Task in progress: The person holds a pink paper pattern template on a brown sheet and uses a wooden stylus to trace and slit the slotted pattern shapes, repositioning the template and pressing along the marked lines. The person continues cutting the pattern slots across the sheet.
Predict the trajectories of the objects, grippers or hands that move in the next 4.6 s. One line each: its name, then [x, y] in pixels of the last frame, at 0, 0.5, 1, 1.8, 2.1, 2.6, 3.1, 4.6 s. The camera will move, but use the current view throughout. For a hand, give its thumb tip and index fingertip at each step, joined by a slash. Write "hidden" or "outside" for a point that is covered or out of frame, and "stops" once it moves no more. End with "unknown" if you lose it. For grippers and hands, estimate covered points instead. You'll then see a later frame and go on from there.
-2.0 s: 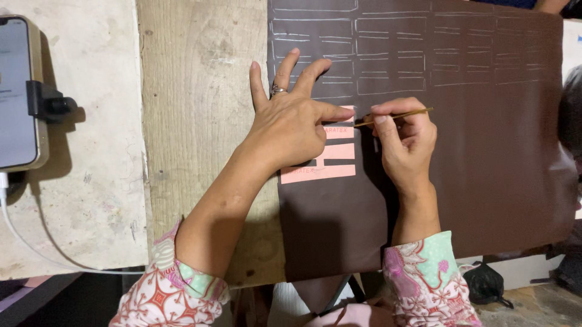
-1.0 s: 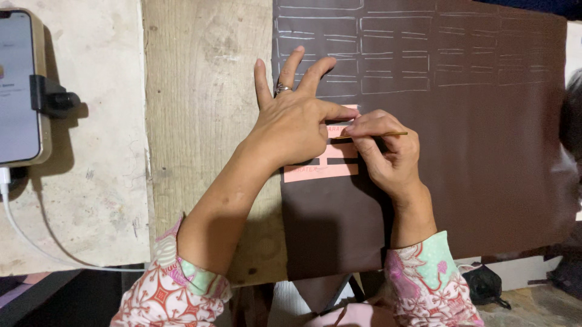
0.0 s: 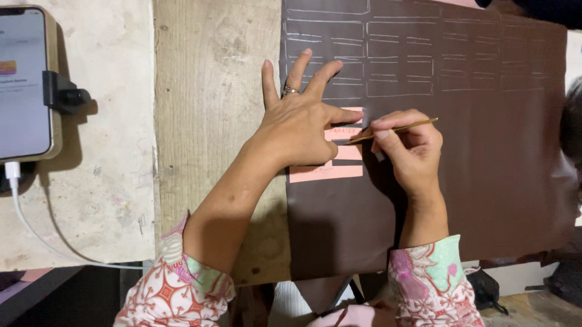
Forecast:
thin wooden stylus: [391, 131] [375, 136] [381, 134] [413, 122] [411, 123] [406, 130] [406, 129] [378, 139]
left hand: [317, 152]/[359, 117] [317, 146]/[359, 118] [313, 148]/[358, 118] [312, 149]/[361, 117] [312, 143]/[363, 123] stops
right hand: [380, 130]/[382, 125] [363, 134]/[361, 131] [368, 133]/[363, 133] [403, 115]/[406, 111] [399, 119]/[403, 113] [393, 124]/[394, 121] [393, 124]/[392, 122] [362, 137]/[360, 137]

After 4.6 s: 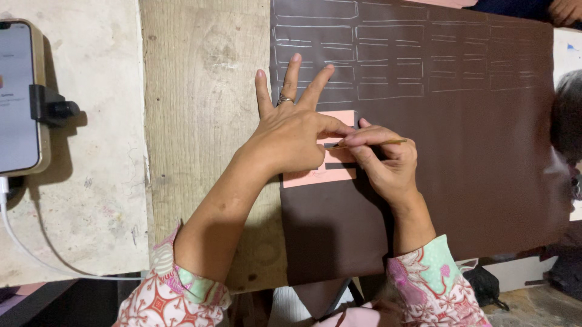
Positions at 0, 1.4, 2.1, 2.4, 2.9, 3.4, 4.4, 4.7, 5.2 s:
thin wooden stylus: [369, 144] [368, 169] [368, 175] [383, 171] [388, 168] [391, 166] [395, 167] [393, 172] [381, 173]
left hand: [312, 146]/[351, 130] [307, 156]/[346, 135] [308, 160]/[347, 138] [310, 160]/[350, 134] [308, 158]/[349, 134] [334, 155]/[344, 145] [346, 151]/[345, 147] stops
right hand: [353, 141]/[351, 142] [356, 161]/[357, 160] [358, 166]/[352, 164] [373, 162]/[371, 160] [377, 160]/[379, 157] [379, 158]/[382, 155] [383, 159]/[384, 156] [381, 163]/[381, 162] [366, 164]/[363, 163]

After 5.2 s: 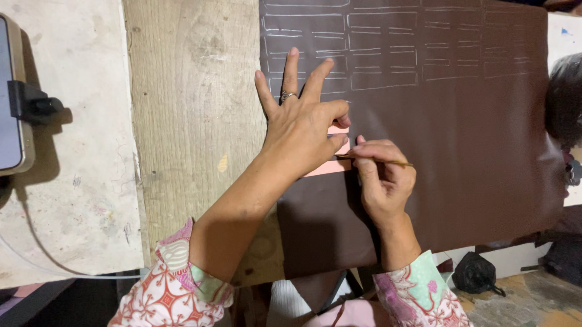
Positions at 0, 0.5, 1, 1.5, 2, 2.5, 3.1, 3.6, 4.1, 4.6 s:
thin wooden stylus: [376, 160] [379, 155] [363, 157] [376, 158] [383, 155] [369, 141] [356, 131] [325, 141] [318, 141] [317, 142]
left hand: [341, 142]/[339, 134] [314, 156]/[344, 130] [318, 155]/[345, 126] [305, 152]/[341, 128] [303, 152]/[343, 127] [307, 151]/[342, 128] [284, 148]/[315, 128] [262, 151]/[295, 123] [263, 151]/[289, 126] [264, 132]/[288, 127]
right hand: [360, 151]/[357, 150] [369, 150]/[372, 148] [349, 154]/[346, 152] [363, 149]/[362, 148] [374, 147]/[374, 145] [360, 137]/[365, 128] [350, 123]/[355, 113] [308, 138]/[307, 133] [304, 139]/[303, 135] [300, 139]/[296, 137]

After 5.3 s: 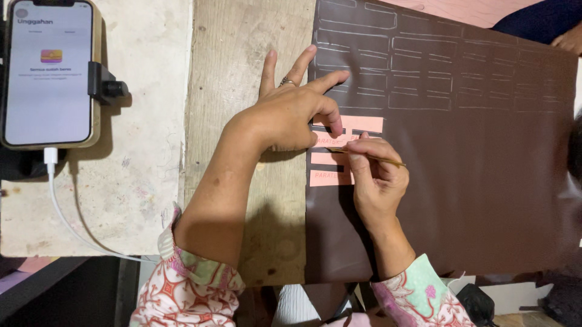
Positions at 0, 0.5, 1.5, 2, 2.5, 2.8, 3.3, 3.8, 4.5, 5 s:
thin wooden stylus: [368, 157] [383, 156] [361, 151] [367, 153] [380, 156] [439, 155] [387, 158] [399, 165] [372, 165] [379, 163]
left hand: [307, 139]/[335, 139] [302, 138]/[340, 141] [308, 159]/[339, 142] [307, 158]/[338, 140] [304, 156]/[340, 141] [305, 159]/[344, 142] [309, 164]/[332, 152] [321, 59]/[320, 47] [293, 62]/[300, 54] [311, 181]/[314, 174]
right hand: [354, 149]/[352, 147] [369, 147]/[371, 149] [347, 149]/[347, 143] [357, 145]/[358, 146] [367, 145]/[371, 150] [429, 150]/[436, 143] [357, 178]/[384, 139] [364, 185]/[391, 143] [345, 183]/[376, 144] [347, 171]/[376, 133]

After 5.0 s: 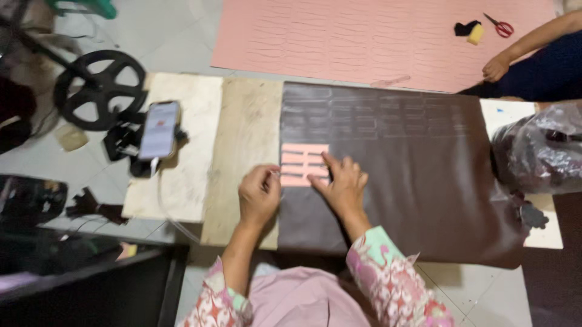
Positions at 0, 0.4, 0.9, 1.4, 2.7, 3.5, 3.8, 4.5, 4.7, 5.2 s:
thin wooden stylus: [327, 172] [328, 169] [329, 164] [329, 165] hidden hidden [345, 170] [313, 175] stops
left hand: [273, 174]/[275, 171] [259, 200]/[257, 197] [258, 198]/[257, 197] [257, 199]/[256, 197] [297, 188]/[303, 166] [294, 181]/[302, 160] [295, 182]/[302, 161] stops
right hand: [308, 178]/[324, 154] [307, 173]/[323, 148] [307, 175]/[323, 149] [307, 174]/[323, 148] [311, 177]/[327, 150] [336, 149]/[348, 133] [359, 143]/[330, 153] [301, 169]/[304, 162] [298, 168]/[302, 163] [293, 172]/[296, 167]

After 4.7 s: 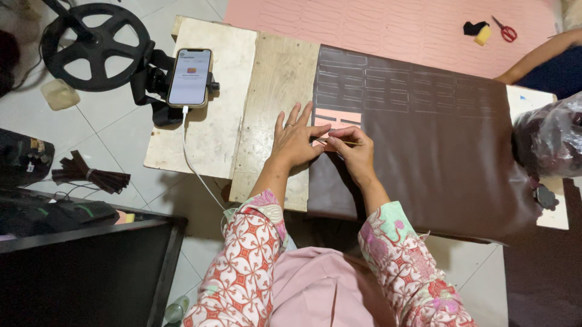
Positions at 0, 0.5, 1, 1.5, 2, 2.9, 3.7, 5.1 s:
thin wooden stylus: [339, 141] [337, 143] [339, 140] [335, 139] [347, 139] [339, 139] [342, 136] [367, 144]
right hand: [328, 132]/[331, 128] [321, 136]/[324, 132] [325, 133]/[327, 134] [322, 133]/[328, 133] [335, 134]/[340, 137] [326, 134]/[328, 136] [327, 133]/[331, 137] [349, 138]/[350, 143]

